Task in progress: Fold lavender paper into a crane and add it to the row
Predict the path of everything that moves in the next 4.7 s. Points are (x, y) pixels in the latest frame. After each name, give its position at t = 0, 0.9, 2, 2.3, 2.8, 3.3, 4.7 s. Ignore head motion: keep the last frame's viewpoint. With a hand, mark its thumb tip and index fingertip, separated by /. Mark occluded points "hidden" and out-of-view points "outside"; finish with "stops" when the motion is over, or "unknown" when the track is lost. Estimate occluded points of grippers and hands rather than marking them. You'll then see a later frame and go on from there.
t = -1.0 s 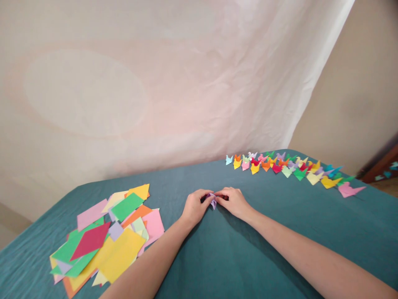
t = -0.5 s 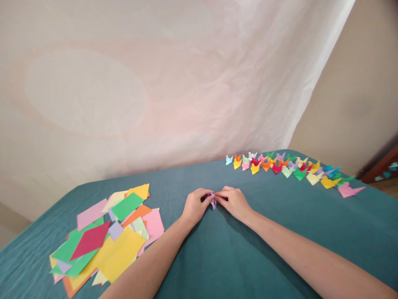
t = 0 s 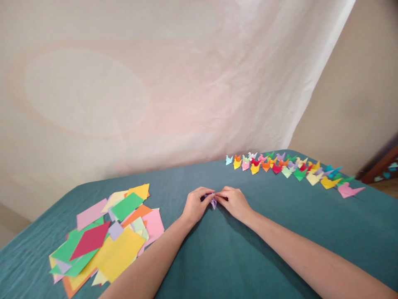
left hand: (213, 195)/(216, 193) (216, 198)/(218, 195) (214, 202)/(217, 197) (215, 202)/(220, 199) (215, 202)/(220, 199) (216, 203)/(219, 201) (219, 218)/(219, 201)
right hand: (216, 196)/(213, 198) (217, 197)/(213, 197) (218, 198)/(216, 200) (218, 198)/(217, 200) (224, 197)/(221, 199) (223, 199)/(220, 202) (223, 202)/(214, 204)

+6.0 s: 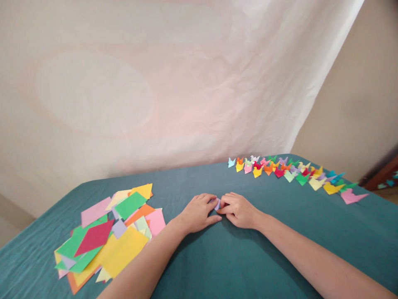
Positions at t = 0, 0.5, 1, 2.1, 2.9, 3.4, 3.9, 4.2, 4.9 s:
left hand: (222, 219)/(222, 205) (222, 220)/(222, 204) (220, 221)/(221, 207) (218, 221)/(221, 215) (217, 216)/(219, 215) (214, 208)/(220, 202) (216, 211)/(222, 206) (216, 211)/(221, 207) (214, 212)/(220, 203)
right hand: (226, 211)/(221, 218) (227, 205)/(216, 207) (224, 202)/(219, 205) (222, 203)/(222, 205) (221, 207)/(221, 211) (223, 208)/(220, 210) (221, 209)/(219, 211) (220, 212)/(221, 216) (231, 203)/(220, 203)

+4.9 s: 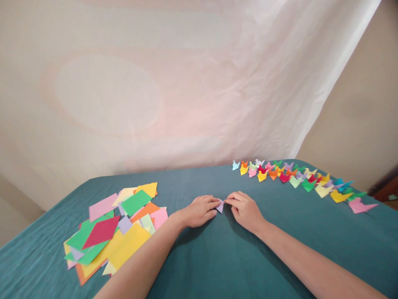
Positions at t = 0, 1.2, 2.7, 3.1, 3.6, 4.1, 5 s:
left hand: (218, 213)/(224, 204) (218, 208)/(222, 200) (215, 203)/(213, 205) (213, 202)/(212, 203) (214, 199)/(215, 203) (217, 199)/(216, 202) (218, 205)/(216, 204)
right hand: (235, 205)/(224, 205) (224, 206)/(219, 203) (220, 198)/(217, 200) stops

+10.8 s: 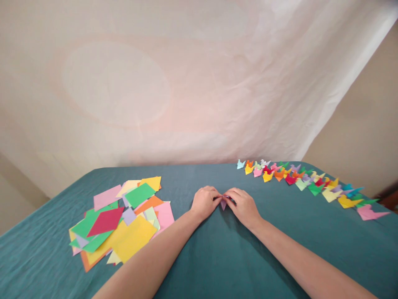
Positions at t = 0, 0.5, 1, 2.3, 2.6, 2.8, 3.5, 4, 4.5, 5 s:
left hand: (221, 198)/(223, 199) (221, 199)/(222, 201) (220, 202)/(224, 201) (220, 202)/(218, 203) (218, 200)/(220, 201) (218, 200)/(221, 202) (220, 202)/(222, 203) (221, 205)/(222, 205) (225, 209)/(222, 196) (227, 204)/(226, 193)

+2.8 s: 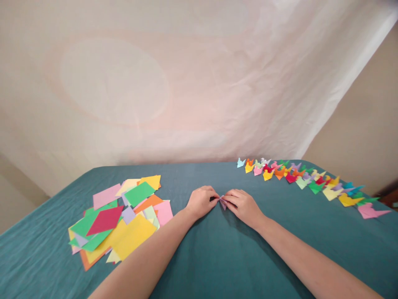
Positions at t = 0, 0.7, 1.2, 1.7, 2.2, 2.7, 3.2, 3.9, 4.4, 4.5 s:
small folded lavender origami paper: (223, 203) (224, 203) (226, 203) (226, 203) (227, 197) stops
left hand: (218, 199)/(220, 200) (220, 201)/(221, 202) (221, 203)/(222, 204) (224, 207)/(221, 194) (227, 202)/(225, 191) (226, 199)/(228, 190) stops
right hand: (225, 203)/(221, 201) (228, 201)/(221, 201) (228, 200)/(221, 200) (229, 199)/(221, 198) (233, 196)/(225, 192) (233, 195)/(226, 190) (233, 196)/(225, 191) stops

